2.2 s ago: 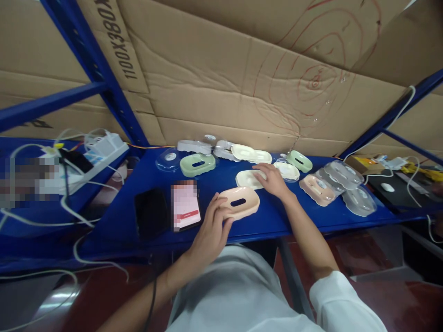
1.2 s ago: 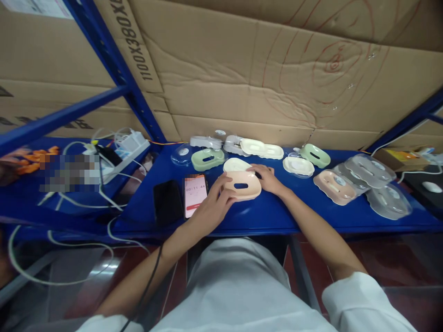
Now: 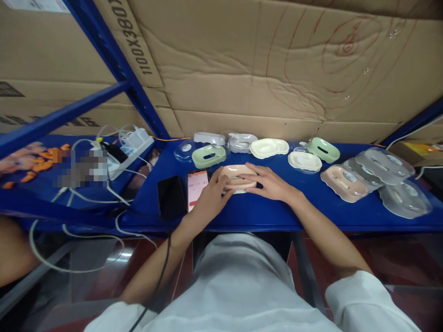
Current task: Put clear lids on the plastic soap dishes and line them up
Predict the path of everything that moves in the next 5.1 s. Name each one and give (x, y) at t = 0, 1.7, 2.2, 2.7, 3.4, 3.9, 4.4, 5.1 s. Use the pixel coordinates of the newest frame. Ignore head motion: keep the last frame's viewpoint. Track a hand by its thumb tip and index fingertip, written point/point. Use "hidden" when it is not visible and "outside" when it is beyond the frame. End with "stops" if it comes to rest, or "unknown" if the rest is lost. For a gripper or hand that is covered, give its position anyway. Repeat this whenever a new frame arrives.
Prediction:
peach slotted soap dish tray: (239, 176) (251, 192) (252, 191) (252, 193) (248, 196) (243, 197) (245, 201) (348, 156)
clear plastic lid: hidden hidden hidden hidden (250, 186) (243, 192) (246, 196) (351, 152)
left hand: (231, 189)/(230, 184) (243, 210)/(250, 198) (244, 211)/(249, 198) (242, 210)/(249, 200) (241, 213)/(243, 193) (241, 212)/(241, 198) (242, 215)/(243, 200) (241, 214)/(246, 203)

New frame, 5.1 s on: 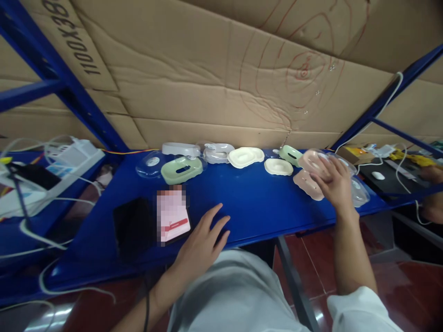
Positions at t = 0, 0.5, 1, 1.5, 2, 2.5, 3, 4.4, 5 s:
peach slotted soap dish tray: (316, 164) (319, 174) (321, 180) stops
clear plastic lid: (318, 160) (319, 171) (322, 176) stops
cream soap dish base: (278, 167) (278, 167) (278, 167) (261, 177) (247, 191) (247, 191) (247, 191) (228, 215) (234, 228)
green slotted soap dish tray: (291, 155) (291, 155) (291, 155) (291, 155) (291, 155) (281, 156) (257, 170) (227, 204) (230, 213)
cream soap dish base: (243, 157) (243, 157) (243, 157) (243, 157) (243, 157) (243, 157) (243, 157) (243, 157) (256, 185)
right hand: (313, 173)/(319, 158) (314, 179)/(326, 163) (289, 168)/(288, 158) (262, 188)/(256, 176) (268, 164)/(266, 157) (278, 160)/(278, 150) (253, 172)/(249, 163) (237, 220)/(224, 216) (254, 195)/(253, 188)

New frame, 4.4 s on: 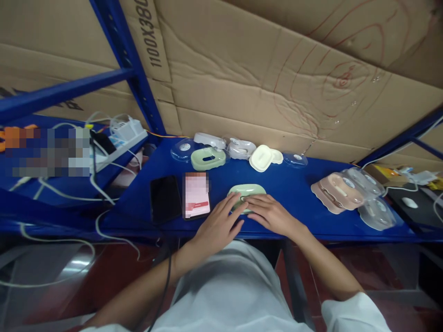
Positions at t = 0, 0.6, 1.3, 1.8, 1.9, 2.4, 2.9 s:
cream soap dish base: (247, 205) (250, 217) (252, 219) (253, 220) (252, 219) hidden hidden
green slotted soap dish tray: (247, 196) (248, 204) (249, 205) (249, 205) (248, 205) (247, 204) (252, 209)
cream soap dish base: (261, 158) (275, 184) stops
clear plastic lid: hidden (247, 170) (247, 170) (244, 175) (242, 174) (247, 199) (253, 206)
left hand: (241, 220)/(249, 203) (241, 219)/(244, 212) (243, 220)/(246, 212) (242, 220)/(245, 212) (241, 220)/(245, 213) (239, 216)/(237, 197) (241, 221)/(244, 200)
right hand: (252, 213)/(241, 206) (271, 194)/(270, 187) (281, 197)/(276, 190) (240, 174)/(249, 155) (236, 181)/(242, 158) (253, 215)/(238, 198) (248, 224)/(239, 209)

